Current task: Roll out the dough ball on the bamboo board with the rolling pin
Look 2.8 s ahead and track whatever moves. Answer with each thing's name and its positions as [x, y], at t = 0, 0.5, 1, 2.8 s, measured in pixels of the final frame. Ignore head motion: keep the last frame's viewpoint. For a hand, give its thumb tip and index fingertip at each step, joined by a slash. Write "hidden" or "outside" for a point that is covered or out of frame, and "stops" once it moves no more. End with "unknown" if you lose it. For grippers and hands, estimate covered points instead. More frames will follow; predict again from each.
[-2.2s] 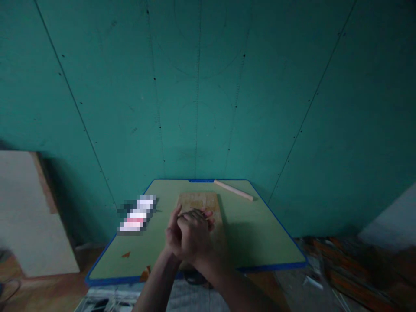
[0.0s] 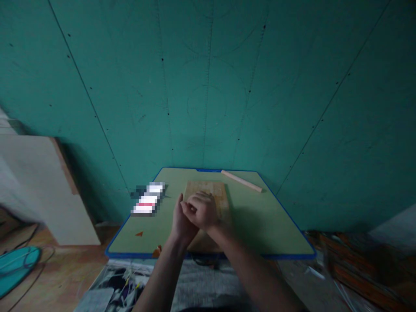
right hand: [182, 201]/[187, 210] [188, 199]/[184, 191] [193, 199]/[188, 186] [197, 200]/[192, 194]

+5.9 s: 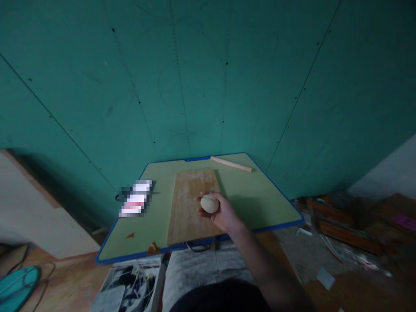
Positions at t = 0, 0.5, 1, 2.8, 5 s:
pale dough ball: [209, 204] [203, 201] hidden hidden [197, 192]
right hand: [209, 194]/[204, 193] [200, 183]/[200, 196] [184, 191]/[182, 177] [187, 183]/[182, 171] [208, 177]/[192, 181]

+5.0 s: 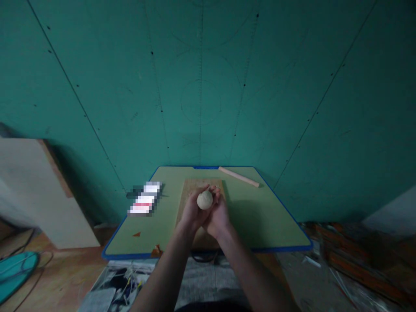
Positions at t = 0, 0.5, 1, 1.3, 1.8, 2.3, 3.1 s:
pale dough ball: [205, 200] [212, 201] [202, 194] [202, 195] [198, 199] [198, 206] [198, 214]
left hand: [205, 186]/[206, 185] [218, 209]/[218, 192] [207, 200]/[201, 186] [199, 197]/[200, 187] [201, 199]/[201, 192] [201, 200]/[201, 201] [192, 195]/[196, 199]
right hand: [217, 186]/[201, 189] [211, 192]/[207, 193] [208, 193]/[205, 188] [202, 203]/[202, 185] [202, 204]/[199, 191] [203, 206]/[196, 199] [194, 215]/[188, 212]

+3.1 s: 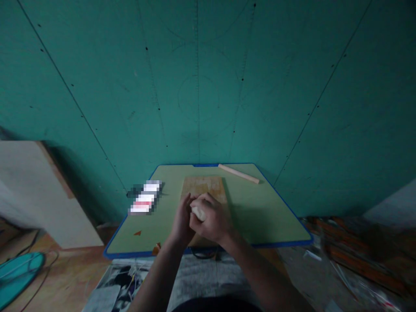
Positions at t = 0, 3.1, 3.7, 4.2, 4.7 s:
pale dough ball: [198, 212] [187, 204] hidden hidden hidden
left hand: [192, 193]/[196, 197] [183, 187]/[186, 193] [186, 189]/[198, 193] [194, 188]/[200, 187] [208, 189]/[209, 186]
right hand: [194, 213]/[188, 210] [201, 192]/[195, 185] [191, 199]/[189, 204] [191, 195]/[187, 193] [210, 182]/[204, 190]

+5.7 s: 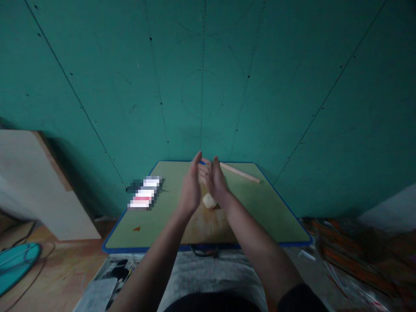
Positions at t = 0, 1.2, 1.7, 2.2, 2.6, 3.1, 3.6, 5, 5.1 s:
pale dough ball: [209, 201] [209, 201] [210, 197] [193, 213] [191, 210] [191, 189] hidden [203, 196] [203, 196]
wooden rolling pin: [240, 172] [240, 172] [240, 172] [240, 172] [240, 172] [242, 173] [243, 174] [203, 188] [204, 188]
left hand: [195, 162]/[204, 158] [185, 195]/[187, 194] [214, 203]/[212, 191] unknown

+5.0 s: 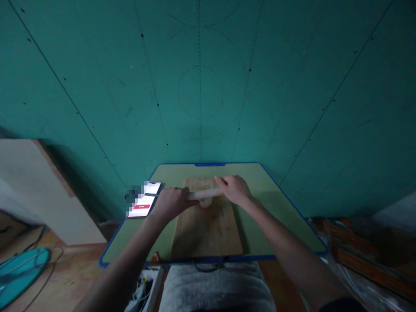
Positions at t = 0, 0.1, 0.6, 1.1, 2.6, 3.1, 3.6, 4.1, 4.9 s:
wooden rolling pin: [205, 193] [205, 193] [205, 194] [215, 167] [209, 168] [209, 169] [207, 172] [214, 163] [206, 194]
left hand: [198, 203]/[186, 200] [199, 200]/[185, 200] [193, 188]/[188, 193] [166, 183]/[173, 174] [177, 219]/[181, 216] [177, 218]/[181, 215] [185, 217]/[190, 211] [179, 212]/[180, 201] [193, 192]/[187, 198]
right hand: [215, 177]/[219, 188] [215, 177]/[220, 187] [215, 181]/[221, 190] [209, 176]/[213, 178] [198, 173]/[205, 183] [199, 174]/[205, 183] [198, 174]/[203, 185] [204, 167]/[211, 176] [221, 185]/[221, 190]

